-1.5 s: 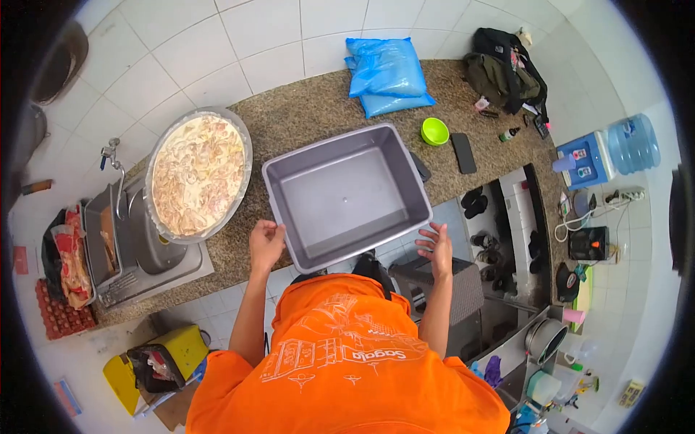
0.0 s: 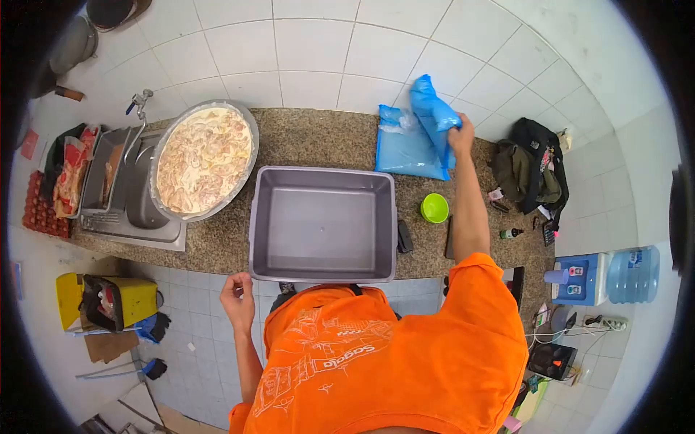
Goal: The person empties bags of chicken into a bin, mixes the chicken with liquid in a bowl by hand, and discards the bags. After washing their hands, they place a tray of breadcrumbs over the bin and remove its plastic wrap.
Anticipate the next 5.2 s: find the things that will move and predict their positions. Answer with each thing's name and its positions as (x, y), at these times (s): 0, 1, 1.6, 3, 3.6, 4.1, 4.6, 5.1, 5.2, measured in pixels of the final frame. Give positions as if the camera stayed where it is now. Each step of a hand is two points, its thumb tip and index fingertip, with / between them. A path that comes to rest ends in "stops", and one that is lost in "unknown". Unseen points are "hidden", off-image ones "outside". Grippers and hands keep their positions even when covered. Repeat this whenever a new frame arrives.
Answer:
blue plastic bag: (435, 116) (339, 213) (323, 218) (330, 247) (322, 237) (329, 244) (335, 253) (326, 253) (323, 251)
left hand: (247, 273)/(247, 275) (294, 181)/(300, 176) (285, 189)/(281, 182) (289, 222)/(288, 218) (265, 216)/(264, 215) (271, 218)/(265, 217) (308, 245)/(316, 238) (307, 240)/(304, 226) (308, 239)/(302, 229)
right hand: (455, 124)/(454, 110) (388, 195)/(392, 180) (385, 210)/(384, 205) (373, 256)/(376, 247) (374, 227)/(373, 224) (372, 247)/(375, 245) (354, 241)/(348, 238) (324, 238)/(321, 232) (324, 238)/(321, 230)

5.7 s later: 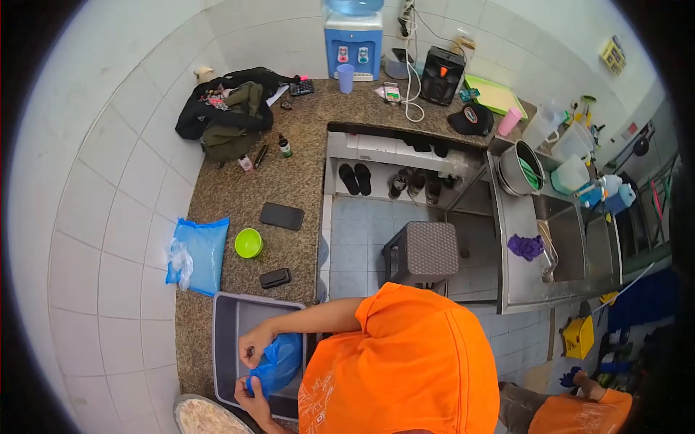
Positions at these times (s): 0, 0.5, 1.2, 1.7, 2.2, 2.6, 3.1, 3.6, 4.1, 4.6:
blue plastic bag: (277, 363) (273, 363) (154, 244) (183, 249) stops
left hand: (251, 374)/(252, 379) (239, 360)/(244, 369) (240, 417)/(235, 421) (299, 378)/(293, 380) (327, 302)/(321, 297) (381, 217)/(376, 213) (338, 218)/(337, 224) (344, 192)/(343, 196) (344, 197)/(342, 201) (348, 197)/(346, 201)
right hand: (254, 366)/(255, 366) (277, 352)/(257, 347) (158, 262)/(141, 252) (190, 302)/(192, 293) (410, 251)/(410, 253) (476, 135)/(474, 136) (479, 91)/(483, 95) (473, 88)/(471, 86) (496, 101)/(502, 108) (493, 103)/(498, 110)

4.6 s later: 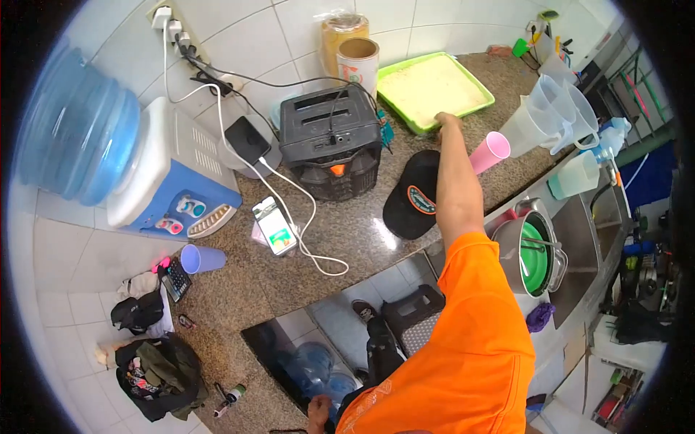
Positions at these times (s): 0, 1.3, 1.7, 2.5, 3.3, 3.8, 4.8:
green tray of breadcrumbs: (433, 91) (583, 295) outside outside outside outside outside
left hand: (326, 395)/(327, 395) outside outside outside outside outside outside
right hand: (434, 107)/(445, 110) (612, 371)/(628, 346) outside outside outside outside outside

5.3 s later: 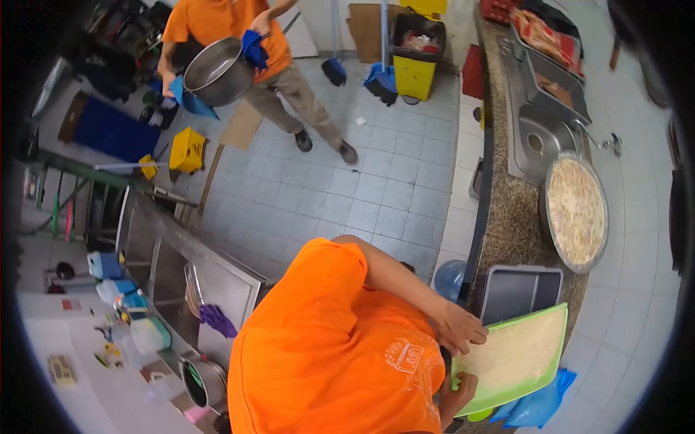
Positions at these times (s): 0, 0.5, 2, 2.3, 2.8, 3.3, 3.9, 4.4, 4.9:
clear plastic wrap: hidden hidden hidden hidden hidden (471, 367) (475, 361) (497, 359) (495, 370)
left hand: (453, 353)/(456, 343) (464, 357)/(469, 346) (556, 213)/(558, 222) (514, 291)/(516, 299) (453, 361)/(459, 371) (454, 347)/(462, 359) (477, 343)/(476, 348) (523, 339)/(518, 347) (507, 369)/(511, 370)
right hand: (448, 372)/(457, 375) (459, 376)/(472, 367) (533, 278)/(529, 289) (469, 359)/(463, 363) (454, 391)/(452, 392) (463, 390)/(457, 395) (466, 377)/(446, 380) (461, 360)/(443, 356) (467, 396)/(447, 394)

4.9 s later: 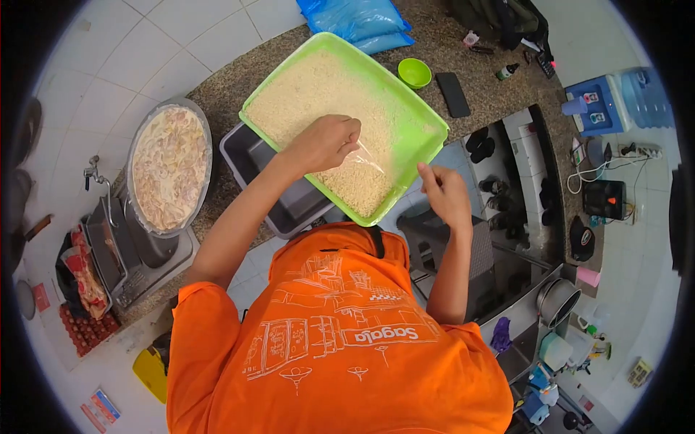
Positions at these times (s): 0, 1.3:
clear plastic wrap: (366, 159) (330, 186)
left hand: (355, 144)/(352, 136) (323, 174)/(318, 169)
right hand: (417, 165)/(428, 183) (428, 140)/(425, 140)

